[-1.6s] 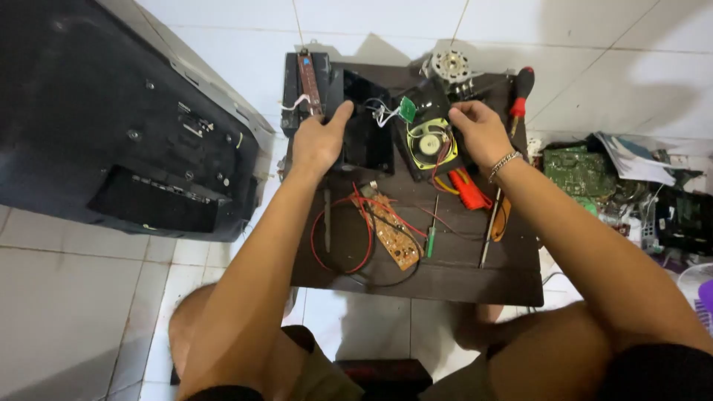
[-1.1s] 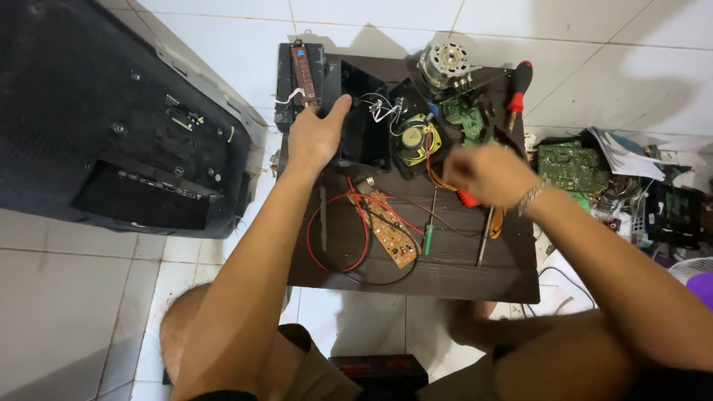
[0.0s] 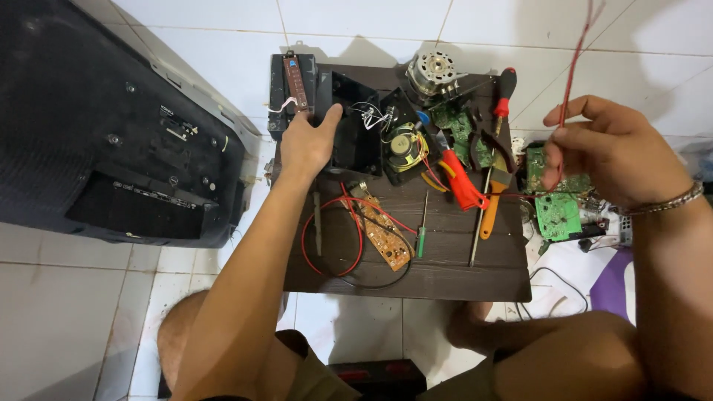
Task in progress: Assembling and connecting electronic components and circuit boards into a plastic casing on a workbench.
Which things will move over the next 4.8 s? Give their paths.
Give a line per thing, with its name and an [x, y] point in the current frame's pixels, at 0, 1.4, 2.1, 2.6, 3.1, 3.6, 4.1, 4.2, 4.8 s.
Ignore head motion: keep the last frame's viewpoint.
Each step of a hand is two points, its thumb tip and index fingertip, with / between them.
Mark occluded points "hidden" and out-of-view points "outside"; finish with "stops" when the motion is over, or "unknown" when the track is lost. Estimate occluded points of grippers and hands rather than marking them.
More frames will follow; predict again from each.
red and black speaker wire: [566, 100] [499, 171] [544, 122] [427, 146] [388, 74] [357, 85] [362, 91] [363, 91] [355, 90]
left hand: [338, 105]/[310, 116] [427, 216]/[454, 200] [409, 100]/[410, 98] [414, 82]/[422, 73] [374, 54]/[373, 53] [343, 70]/[338, 69] [353, 82]/[347, 82] [357, 82]/[352, 84] [314, 68]/[313, 70]
right hand: [554, 133]/[552, 126] [495, 214]/[498, 223] [556, 146]/[522, 138] [441, 177]/[434, 201] [405, 80]/[399, 82] [380, 84]/[374, 82] [383, 77]/[375, 80] [376, 81]/[372, 82] [369, 85]/[370, 88]

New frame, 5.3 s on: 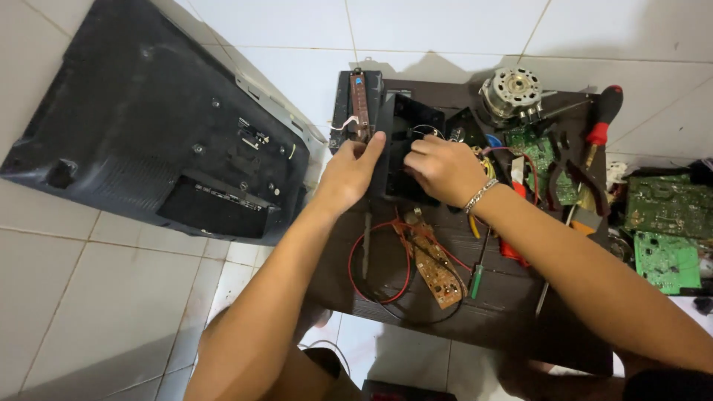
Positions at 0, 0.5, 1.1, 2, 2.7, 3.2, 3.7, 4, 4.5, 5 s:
black plastic casing: [403, 145] [409, 132] [412, 131] stops
left hand: [384, 133]/[366, 151] [404, 143]/[366, 147] [408, 152]/[373, 150] [412, 149]/[370, 148] stops

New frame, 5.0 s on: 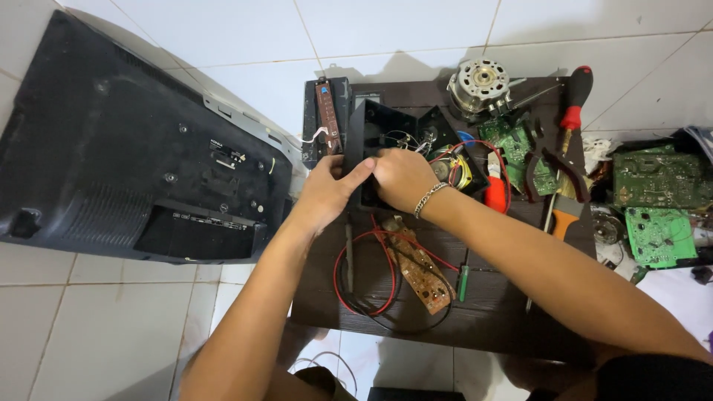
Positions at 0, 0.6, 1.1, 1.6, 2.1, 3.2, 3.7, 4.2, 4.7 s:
black plastic casing: [377, 138] [373, 139] [374, 139] [375, 140] [372, 140] [373, 139] [371, 142] [367, 143] [381, 154]
red and black speaker wire: [489, 145] [487, 145] [489, 141] [492, 141] [496, 138] [500, 141] [493, 143] [494, 142] [502, 137]
left hand: [379, 158]/[345, 161] [377, 159]/[343, 160] [378, 160]/[344, 161] [381, 160]/[348, 160] [381, 158]/[347, 160] [383, 155]/[349, 163] [385, 156]/[347, 164] [375, 150]/[351, 160] [357, 189]/[363, 176]
right hand: [379, 176]/[381, 176] [376, 176]/[379, 174] [380, 176]/[387, 180] [378, 175]/[383, 177] [381, 177]/[380, 173] [383, 180]/[384, 174] [382, 183]/[386, 174] [383, 177]/[382, 168] [401, 173]/[399, 169]

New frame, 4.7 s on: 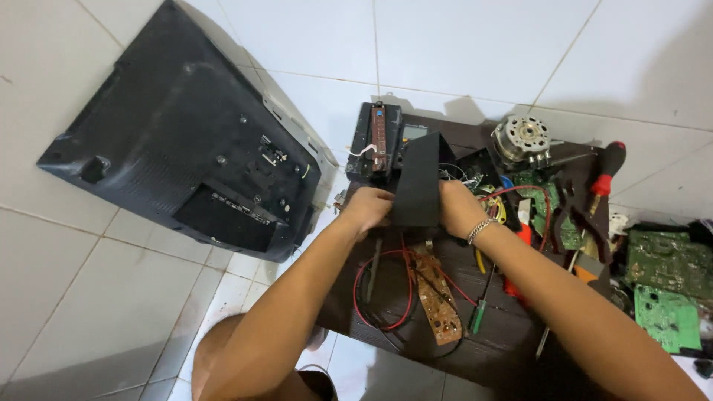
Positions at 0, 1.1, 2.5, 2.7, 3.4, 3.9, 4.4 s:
left hand: [392, 207]/[398, 197] [403, 203]/[405, 202] [407, 206]/[406, 203] [410, 210]/[414, 204] [405, 228]/[404, 215] [407, 205]/[405, 210] [412, 199]/[413, 210]
right hand: [434, 202]/[433, 198] [430, 205]/[433, 203] [431, 204]/[434, 206] [427, 206]/[431, 205] [423, 211]/[425, 203] [423, 209]/[426, 202] [431, 210]/[433, 206]

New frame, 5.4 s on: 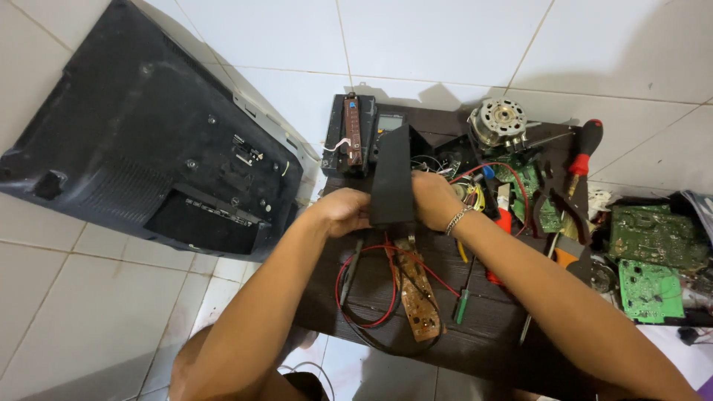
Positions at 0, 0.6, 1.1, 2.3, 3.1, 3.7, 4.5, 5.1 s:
black plastic casing: [393, 177] [392, 178] [390, 180] [409, 168] [410, 166] stops
left hand: [381, 202]/[384, 203] [376, 206]/[383, 194] [388, 207]/[389, 200] [409, 204]/[380, 176] [409, 194]/[385, 172] [417, 193]/[388, 176] stops

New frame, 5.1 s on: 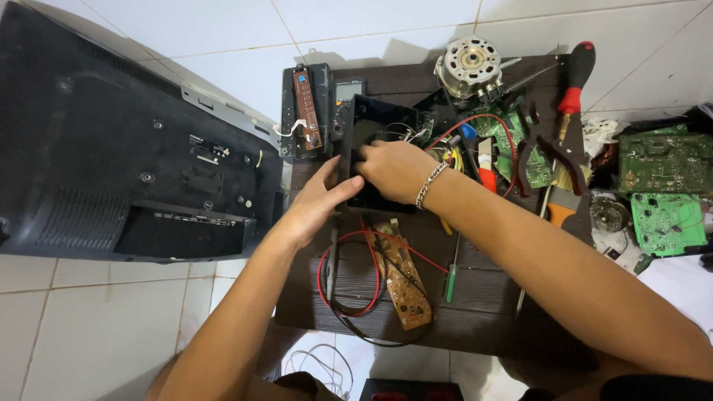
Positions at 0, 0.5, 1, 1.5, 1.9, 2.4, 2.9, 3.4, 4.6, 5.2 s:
black plastic casing: [370, 136] [370, 137] [368, 139] [368, 139] [365, 138] [364, 138] [364, 138] [362, 138] [365, 161] [366, 162]
red and black speaker wire: [495, 117] [496, 120] [495, 120] [496, 124] [496, 125] [496, 133] [496, 128] stops
left hand: [372, 174]/[349, 157] [372, 174]/[348, 156] [373, 172]/[348, 157] [368, 172]/[347, 154] [365, 175]/[345, 155] [367, 174]/[346, 155] [369, 176]/[345, 157] [371, 175]/[345, 154] [362, 192]/[365, 186] [367, 194]/[369, 192]

